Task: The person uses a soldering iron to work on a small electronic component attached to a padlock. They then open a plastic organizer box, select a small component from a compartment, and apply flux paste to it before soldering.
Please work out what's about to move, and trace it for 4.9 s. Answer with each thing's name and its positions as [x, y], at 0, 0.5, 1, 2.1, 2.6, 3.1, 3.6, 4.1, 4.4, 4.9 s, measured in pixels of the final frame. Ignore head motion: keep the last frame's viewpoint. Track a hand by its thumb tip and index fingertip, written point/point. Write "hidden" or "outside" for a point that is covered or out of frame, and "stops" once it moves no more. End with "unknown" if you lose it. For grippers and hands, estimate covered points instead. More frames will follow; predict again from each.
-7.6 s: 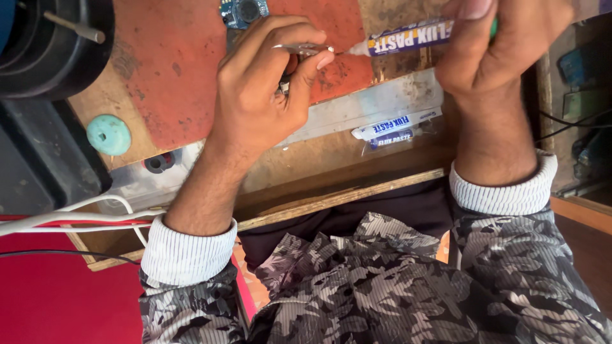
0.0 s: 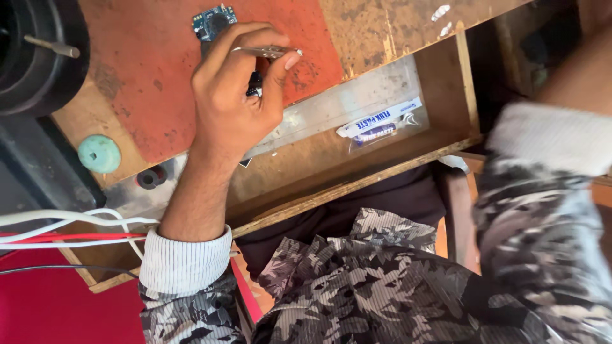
gray soldering iron: hidden hidden hidden hidden hidden [454, 44] [421, 61] stops
tiny silver electronic component: [299, 53] [300, 54] [305, 54] [305, 53] [304, 52] [297, 53] [285, 51] stops
left hand: [291, 49]/[275, 45] [291, 51]/[276, 50] [294, 48]/[276, 51] [296, 46]/[277, 50] [293, 47]/[274, 51] [287, 49]/[275, 45] [284, 51]/[272, 47] [286, 54]/[271, 59] [287, 53]/[274, 55] [286, 52]/[274, 49]

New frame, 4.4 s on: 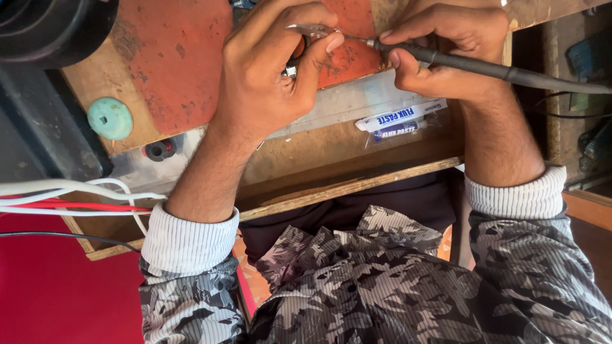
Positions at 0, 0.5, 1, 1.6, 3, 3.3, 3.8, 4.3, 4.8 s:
left hand: [334, 33]/[321, 34] [333, 32]/[323, 27] [334, 31]/[322, 28] [335, 31]/[320, 33] [333, 30]/[309, 44] [333, 32]/[309, 44] [335, 30]/[319, 32] [335, 30]/[314, 40] [336, 33]/[316, 41]

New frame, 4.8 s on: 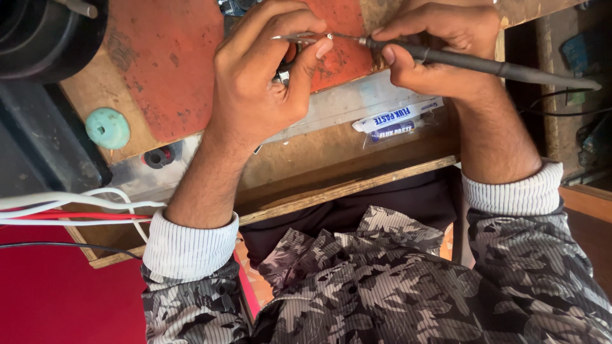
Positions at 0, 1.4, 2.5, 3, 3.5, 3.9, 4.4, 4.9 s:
gray soldering iron: [465, 61] hidden hidden [499, 39] [493, 43] stops
metal tweezers: [300, 38] [284, 29] [288, 33] stops
left hand: [324, 38]/[304, 47] [316, 31]/[301, 26] [314, 31]/[301, 25] [313, 35]/[299, 30] [308, 37]/[303, 32] stops

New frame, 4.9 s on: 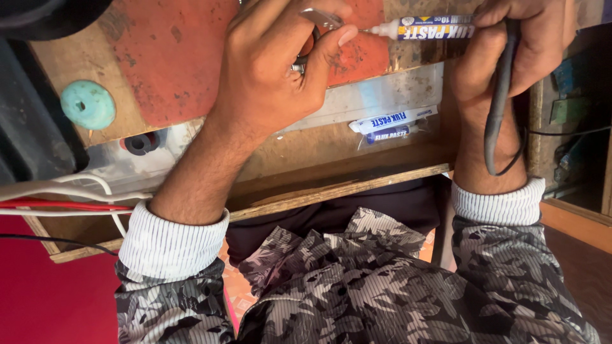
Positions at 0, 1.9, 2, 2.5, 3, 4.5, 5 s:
gray soldering iron: [509, 55] [522, 69] [492, 59] [477, 74] [472, 74] [467, 71] [466, 71]
right hand: [503, 14]/[489, 15] [490, 0]/outside [455, 24]/[460, 13] [407, 48]/[415, 38] [401, 50]/[409, 39] [403, 45]/[410, 36] [398, 45]/[408, 34]

